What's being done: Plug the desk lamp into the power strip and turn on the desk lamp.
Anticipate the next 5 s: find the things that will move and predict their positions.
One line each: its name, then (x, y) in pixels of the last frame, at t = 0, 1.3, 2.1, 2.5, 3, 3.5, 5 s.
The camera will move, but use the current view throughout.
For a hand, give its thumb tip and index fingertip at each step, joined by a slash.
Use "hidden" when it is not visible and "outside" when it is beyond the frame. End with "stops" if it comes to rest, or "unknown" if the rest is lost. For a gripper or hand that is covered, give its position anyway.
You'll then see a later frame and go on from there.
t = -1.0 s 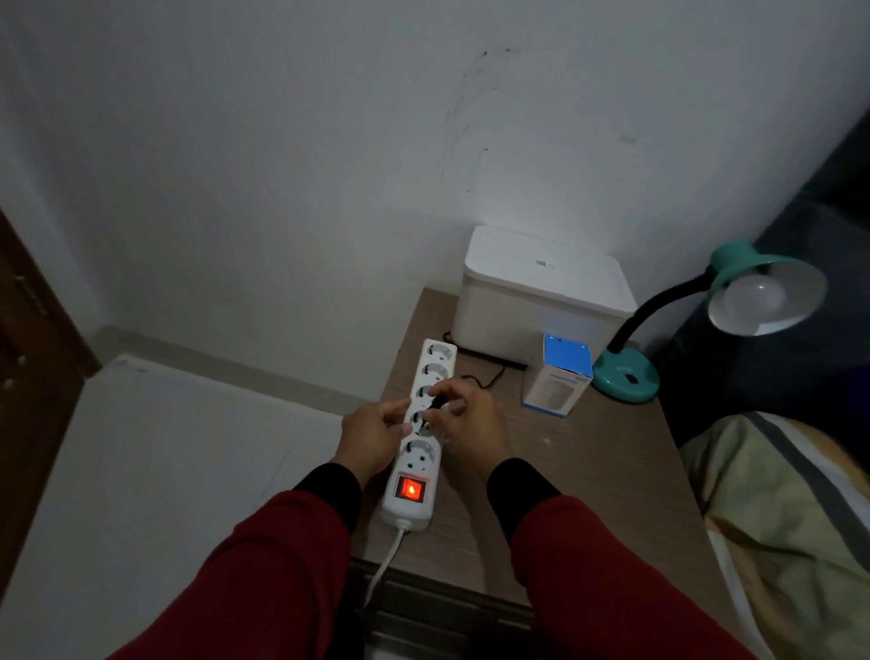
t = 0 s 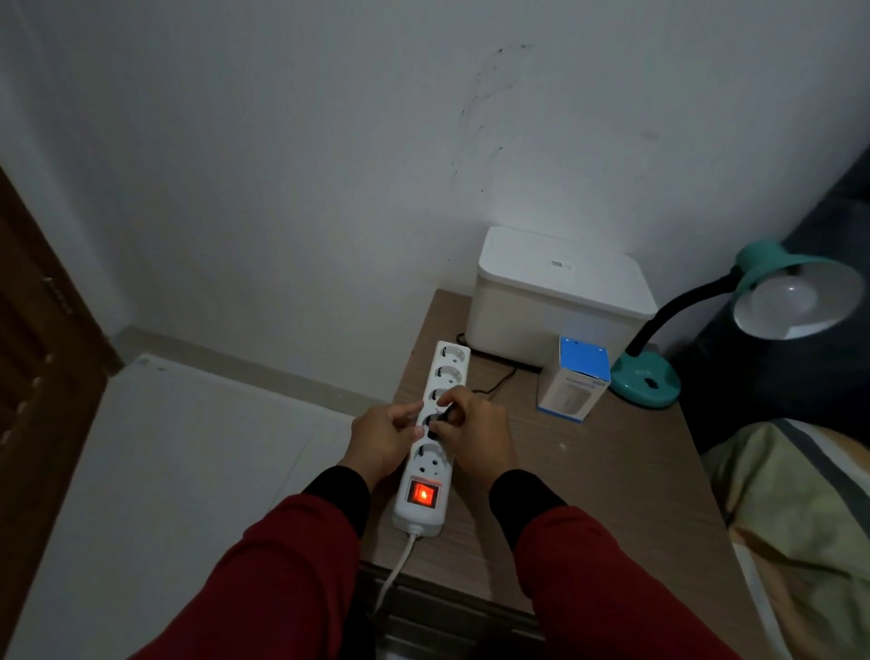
left hand: (423, 428)/(421, 399) (429, 417)/(404, 416) (627, 396)/(611, 387) (649, 420)/(637, 374) (645, 413)/(640, 372) (631, 418)/(624, 381) (632, 420)/(627, 381)
right hand: (435, 423)/(439, 404) (507, 446)/(519, 435) (678, 435)/(686, 423) (659, 423)/(676, 383) (654, 411)/(657, 386) (652, 411)/(655, 390) (651, 397)/(652, 381)

